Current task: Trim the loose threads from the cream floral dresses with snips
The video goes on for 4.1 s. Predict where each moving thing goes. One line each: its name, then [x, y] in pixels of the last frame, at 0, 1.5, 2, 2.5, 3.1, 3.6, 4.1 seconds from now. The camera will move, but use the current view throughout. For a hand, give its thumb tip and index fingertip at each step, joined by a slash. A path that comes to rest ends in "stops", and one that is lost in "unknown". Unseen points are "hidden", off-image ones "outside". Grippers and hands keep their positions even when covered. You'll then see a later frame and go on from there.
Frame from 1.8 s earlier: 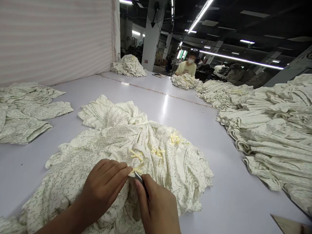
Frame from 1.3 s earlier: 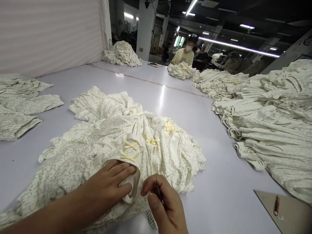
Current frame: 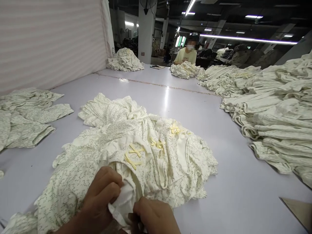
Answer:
dark metal thread snips: [138, 224] hidden [152, 186] [152, 182] [151, 177] [134, 187] [154, 226]
cream floral dress with yellow bows: [111, 162] hidden [92, 150] [92, 150] [92, 150] hidden hidden
cream floral dress with yellow bows: [157, 162] [157, 162] [145, 166] [130, 167] [130, 166] [116, 171] [129, 178]

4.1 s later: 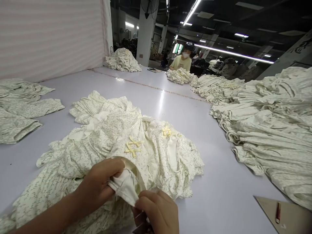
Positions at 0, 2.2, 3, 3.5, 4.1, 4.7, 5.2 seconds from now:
dark metal thread snips: [143, 223] [202, 151] [179, 188] [179, 189] [180, 190] [180, 190] [175, 158]
cream floral dress with yellow bows: [122, 175] [93, 146] stops
cream floral dress with yellow bows: [165, 156] [153, 161] [151, 174] stops
left hand: [118, 176]/[114, 184] [122, 155]/[122, 137] [129, 168]/[133, 160] [160, 151]/[163, 158] [160, 153]/[163, 157] [161, 145]/[160, 151] [159, 146]/[160, 150]
right hand: [139, 205]/[134, 203] [192, 147]/[189, 141] [170, 181]/[169, 178] [171, 181]/[172, 173] [172, 181]/[173, 172] [172, 180]/[173, 172] [167, 154]/[171, 166]

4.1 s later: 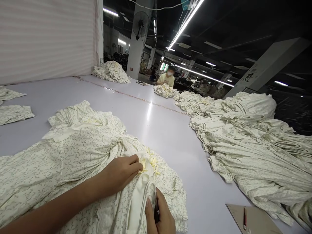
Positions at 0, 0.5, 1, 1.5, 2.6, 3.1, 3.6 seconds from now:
dark metal thread snips: [156, 208] [156, 207] [150, 173] [148, 174] [150, 206] outside outside
cream floral dress with yellow bows: [128, 193] [128, 192] [126, 193] [126, 194] [120, 197] [102, 197] [106, 198]
left hand: [137, 167]/[140, 172] [138, 160]/[137, 165] [136, 161]/[137, 165] [135, 161]/[137, 165] unknown
right hand: [148, 198]/[151, 187] [148, 197]/[151, 187] [142, 169]/[146, 182] [143, 172]/[146, 185] [136, 205]/[129, 195] outside [125, 233]/outside

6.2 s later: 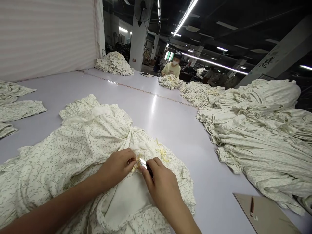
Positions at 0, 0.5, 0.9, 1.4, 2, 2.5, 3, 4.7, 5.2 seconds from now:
dark metal thread snips: [146, 166] [140, 164] [139, 163] [178, 172] [184, 191] [171, 212] [162, 226] [170, 206] hidden
cream floral dress with yellow bows: [124, 187] [125, 185] [123, 186] [126, 172] [126, 173] [124, 181] [122, 185] hidden [72, 160]
cream floral dress with yellow bows: hidden hidden hidden hidden hidden hidden hidden [144, 171] [137, 181]
left hand: [136, 159]/[134, 167] [134, 158]/[133, 165] [134, 158]/[134, 163] [143, 225]/[147, 202] [148, 202]/[158, 198] [139, 221]/[140, 205] [131, 195]/[133, 187] unknown
right hand: [143, 165]/[144, 171] [144, 166]/[144, 171] [144, 167]/[142, 169] [173, 168]/[172, 181] [173, 183]/[165, 192] [154, 208]/[160, 214] [144, 225]/[144, 220] [151, 193]/[145, 184] [136, 216]/[139, 209]

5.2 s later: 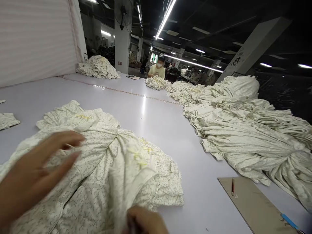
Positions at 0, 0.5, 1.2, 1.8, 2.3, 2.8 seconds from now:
dark metal thread snips: hidden hidden [134, 213] [131, 229] [139, 213] [147, 204]
cream floral dress with yellow bows: [124, 182] [113, 192] [105, 191] [108, 192] [107, 191] [107, 195]

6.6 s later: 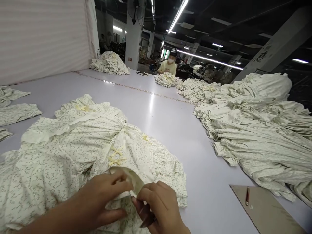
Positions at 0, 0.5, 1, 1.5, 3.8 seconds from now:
dark metal thread snips: [146, 215] [146, 213] [121, 224] [137, 205] [155, 178]
cream floral dress with yellow bows: [119, 175] [114, 179] [114, 177] [116, 181] hidden
left hand: [124, 204]/[131, 198] [114, 178]/[103, 192] [118, 172]/[112, 162] [118, 186]/[117, 168] unknown
right hand: [136, 197]/[136, 200] [124, 210]/[125, 201] [108, 221]/[109, 214] [117, 210]/[125, 186] [149, 175]/[145, 166]

